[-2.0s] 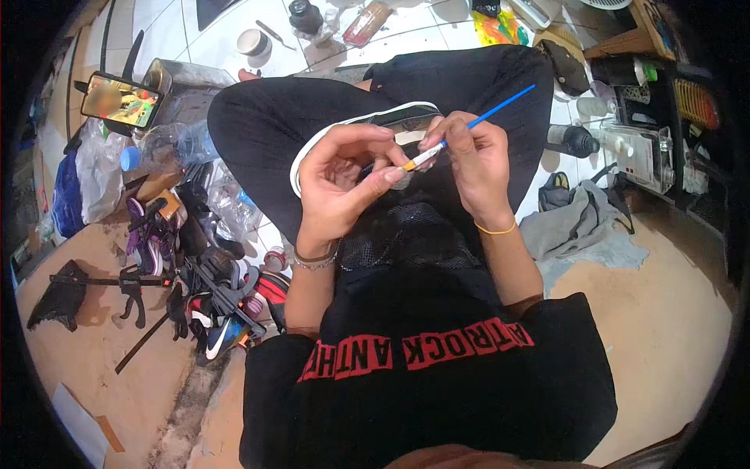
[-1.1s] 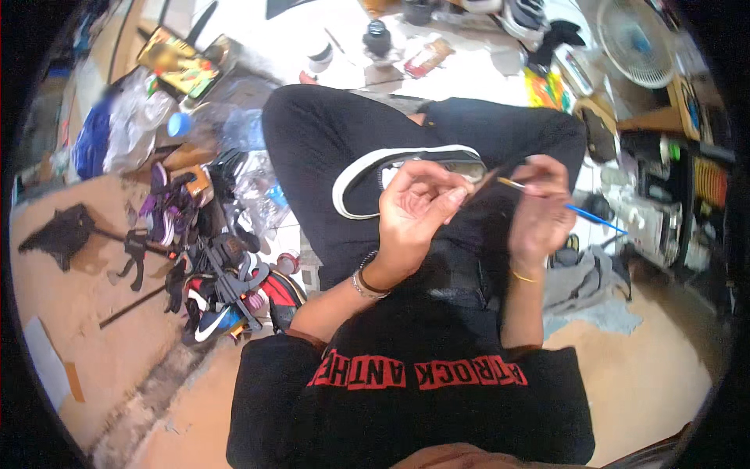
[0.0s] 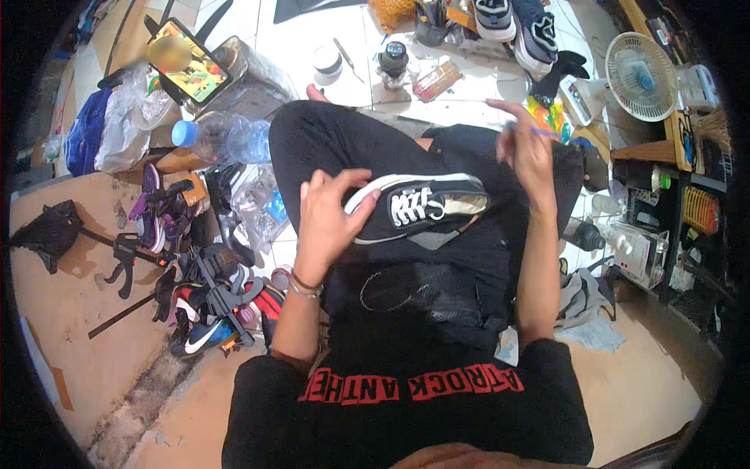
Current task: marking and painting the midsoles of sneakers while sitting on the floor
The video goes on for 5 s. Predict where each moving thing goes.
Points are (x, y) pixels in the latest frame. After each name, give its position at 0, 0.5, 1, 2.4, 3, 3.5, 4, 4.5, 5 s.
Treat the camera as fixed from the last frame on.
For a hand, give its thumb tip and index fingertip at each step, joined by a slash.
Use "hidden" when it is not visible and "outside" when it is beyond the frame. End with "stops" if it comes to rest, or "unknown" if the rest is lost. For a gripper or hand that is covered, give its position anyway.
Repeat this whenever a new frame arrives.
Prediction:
blue paintbrush: (537, 129) (466, 180) (465, 183) (527, 239) (511, 307) (492, 307) (578, 253) (556, 253) (561, 274)
black sneaker with white sole and laces: (412, 206) (420, 207) (420, 203) (453, 257) (411, 308) (400, 311) (484, 278) (483, 255) (483, 267)
left hand: (375, 194)/(367, 177) (389, 191)/(376, 177) (387, 184)/(375, 169) (433, 229)/(445, 218) (407, 281)/(424, 262) (409, 264)/(417, 269) (448, 276)/(459, 222) (421, 268)/(437, 239) (424, 277)/(447, 256)
right hand: (520, 113)/(488, 112) (433, 191)/(430, 176) (432, 186)/(430, 171) (498, 203)/(508, 168) (475, 263)/(496, 210) (447, 282)/(468, 208) (557, 248)/(554, 187) (539, 242)/(544, 197) (543, 259)/(563, 203)

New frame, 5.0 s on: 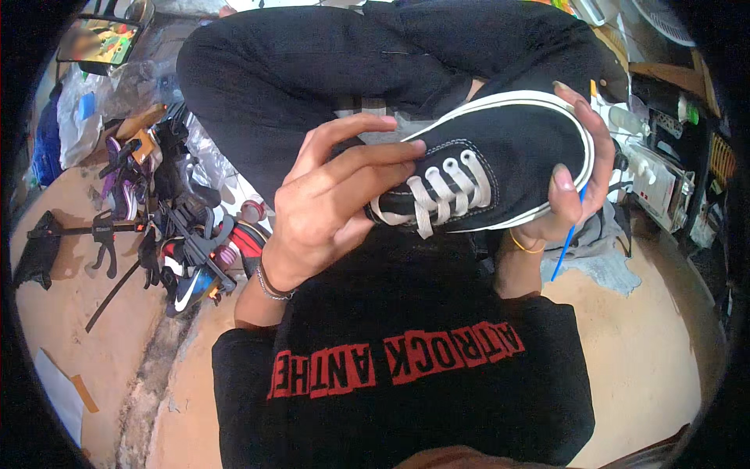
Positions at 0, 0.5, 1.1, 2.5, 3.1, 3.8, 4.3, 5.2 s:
blue paintbrush: (580, 199) (573, 245) (584, 201) (600, 258) (617, 232) (611, 132) outside hidden
black sneaker with white sole and laces: (457, 182) (463, 201) (459, 216) (488, 220) (483, 209) (361, 123) (360, 114) (360, 114)
left hand: (375, 198)/(402, 166) (394, 226)/(406, 201) (400, 239)/(415, 200) (430, 226)/(452, 182) (423, 216)/(444, 177) (327, 114)/(325, 88) outside unknown
right hand: (552, 173)/(579, 94) (560, 183)/(572, 102) (548, 189)/(553, 99) (606, 168)/(599, 74) (617, 130)/(581, 61) (587, 110)/(582, 110) (514, 1)/(528, 2) outside

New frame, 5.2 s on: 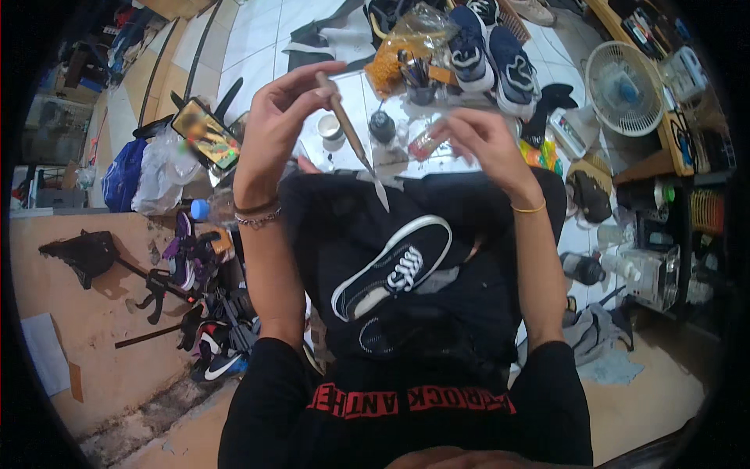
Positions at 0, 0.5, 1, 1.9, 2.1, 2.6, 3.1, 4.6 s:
wooden-handled palette knife: (350, 135) (483, 227) (511, 233) (639, 333) (636, 339) (621, 328) (589, 303) (579, 292)
gray cloth: (595, 334) (595, 334) (595, 334) (575, 348) (566, 347) (579, 335) (552, 317) (547, 326)
left hand: (327, 85)/(337, 67) (403, 176)/(427, 164) (435, 271)/(445, 270) (545, 343)/(535, 332) (527, 348)/(522, 333) (552, 312)/(556, 308) (538, 308)/(544, 302) (403, 247)/(413, 232)
right hand: (445, 127)/(437, 138) (473, 211)/(444, 206) (508, 227)/(481, 205) (640, 327)/(636, 323) (644, 336)/(638, 331) (616, 324)/(609, 320) (575, 303)/(570, 301) (580, 293)/(583, 282)

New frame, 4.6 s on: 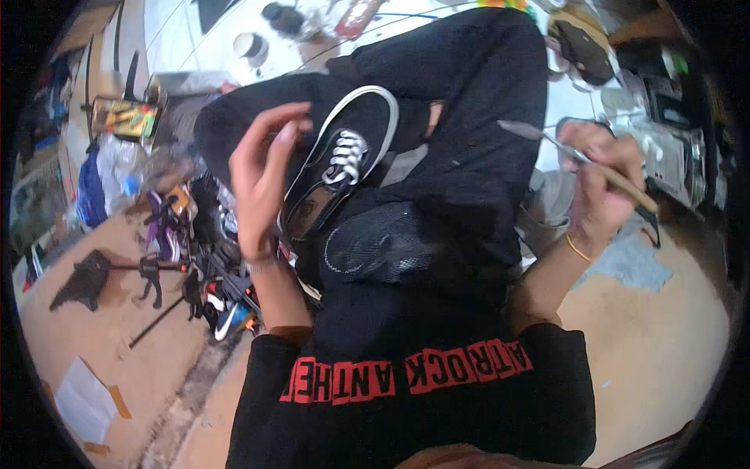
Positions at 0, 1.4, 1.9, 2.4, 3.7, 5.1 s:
black sneaker with white sole and laces: (339, 164) (362, 203) (370, 209) (377, 205) stops
wooden-handled palette knife: (580, 158) (430, 131) (441, 140) (416, 142) (423, 148) (428, 153)
left hand: (309, 142)/(320, 120) (325, 218)/(345, 177) (324, 229)/(357, 195) (336, 226)/(361, 194) stops
right hand: (583, 159)/(584, 143) (408, 131)/(394, 118) (423, 140)/(413, 115) (420, 142)/(414, 114) (397, 144)/(410, 146) (407, 146)/(413, 148)

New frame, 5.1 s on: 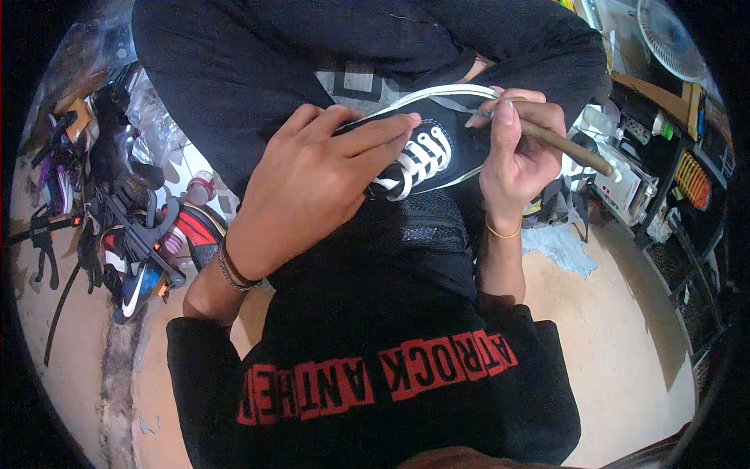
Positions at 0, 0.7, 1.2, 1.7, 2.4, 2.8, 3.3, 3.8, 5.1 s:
black sneaker with white sole and laces: (420, 152) (433, 97) (462, 37) (453, 46) (453, 46) (453, 46) (453, 46) (453, 46) hidden
wooden-handled palette knife: (527, 127) (574, 61) outside outside outside outside outside outside hidden
left hand: (347, 167)/(400, 137) (374, 105)/(428, 73) (435, 44)/(465, 19) unknown
right hand: (505, 105)/(506, 109) (574, 47)/(565, 47) outside outside outside outside outside unknown

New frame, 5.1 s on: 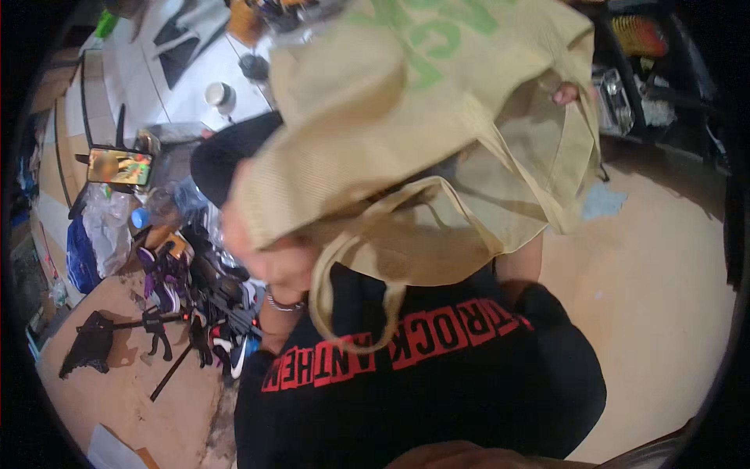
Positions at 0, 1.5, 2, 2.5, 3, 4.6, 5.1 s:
beige tote bag with green print: (434, 129) (355, 255) (304, 240) (337, 214) (321, 150) stops
black gum-sole sneaker with white stripe: hidden (330, 237) (338, 205) (479, 317) (401, 309) (335, 345) (330, 355)
left hand: (280, 229)/(273, 165) (267, 183)/(250, 149) (191, 157)/(191, 146) (244, 168)/(243, 155) (211, 365)/(194, 306) (208, 361)/(232, 346) (207, 382)/(236, 377)
right hand: (553, 95)/(545, 90) (357, 264)/(366, 229) (335, 226)/(358, 190) (571, 369)/(544, 328) (592, 107)/(557, 67) (534, 258)/(492, 248) (528, 260)/(496, 243)

